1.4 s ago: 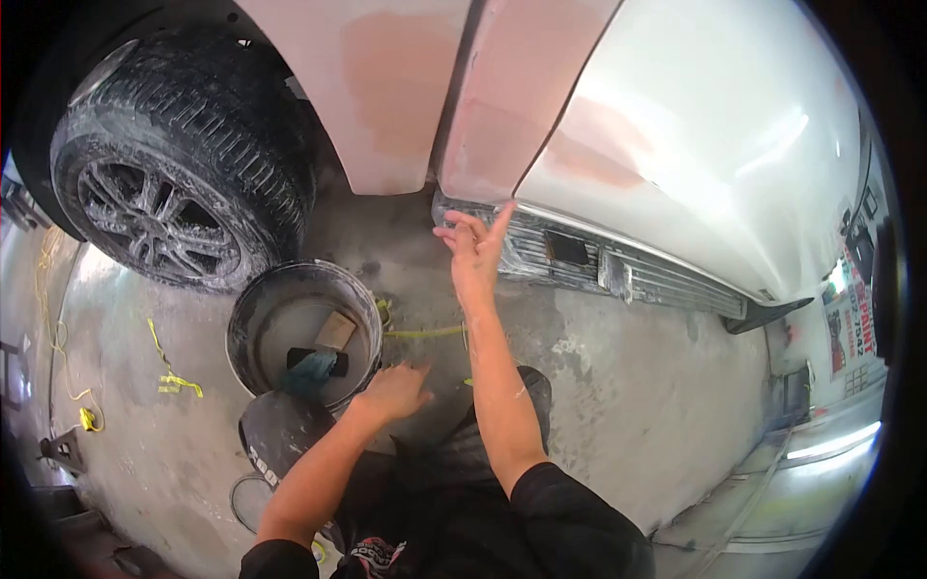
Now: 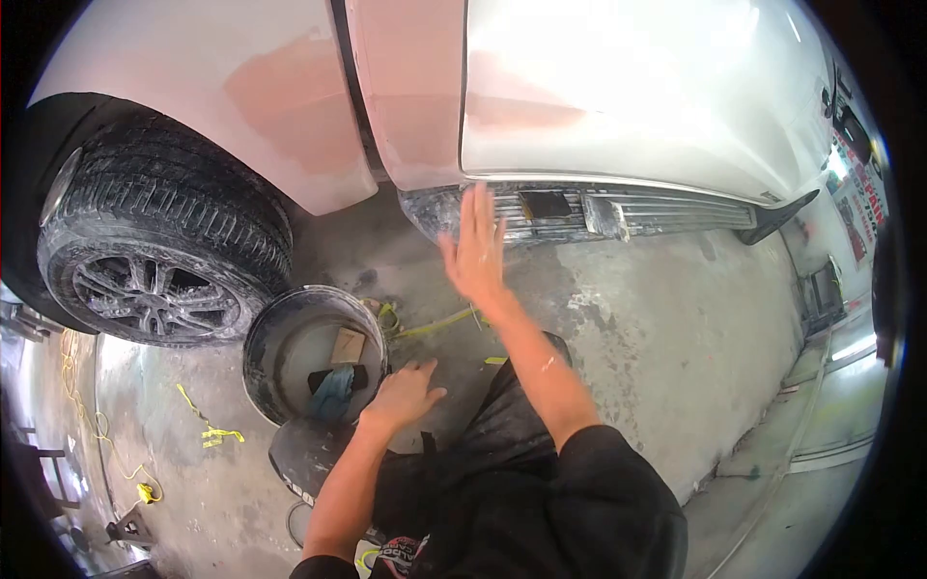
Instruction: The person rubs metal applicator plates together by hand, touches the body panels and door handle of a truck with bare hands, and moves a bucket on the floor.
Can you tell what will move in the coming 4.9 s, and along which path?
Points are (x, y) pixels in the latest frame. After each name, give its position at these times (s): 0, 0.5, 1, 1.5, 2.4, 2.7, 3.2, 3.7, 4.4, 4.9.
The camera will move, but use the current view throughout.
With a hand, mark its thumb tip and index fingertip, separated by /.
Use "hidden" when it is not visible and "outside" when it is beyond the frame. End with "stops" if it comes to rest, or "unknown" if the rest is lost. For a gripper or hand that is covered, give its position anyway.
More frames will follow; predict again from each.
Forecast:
black plastic bucket: (314, 358) (314, 358) (314, 358) (313, 361) (416, 387) (423, 384) (419, 384) (382, 384) (361, 385) (380, 387)
left hand: (441, 394)/(432, 362) (430, 389)/(420, 384) (375, 365)/(362, 367) (390, 361)/(382, 374) (488, 412)/(479, 415) (331, 398)/(319, 380) (310, 522)/(284, 520) (367, 571)/outside outside (309, 512)/(249, 528)
right hand: (445, 239)/(471, 195) (435, 390)/(430, 375) (432, 385)/(431, 376) (426, 380)/(424, 373) (437, 327)/(436, 308) (443, 323)/(445, 315) (444, 323)/(449, 318) (428, 332)/(434, 322) (406, 336)/(411, 333) (426, 396)/(405, 405)

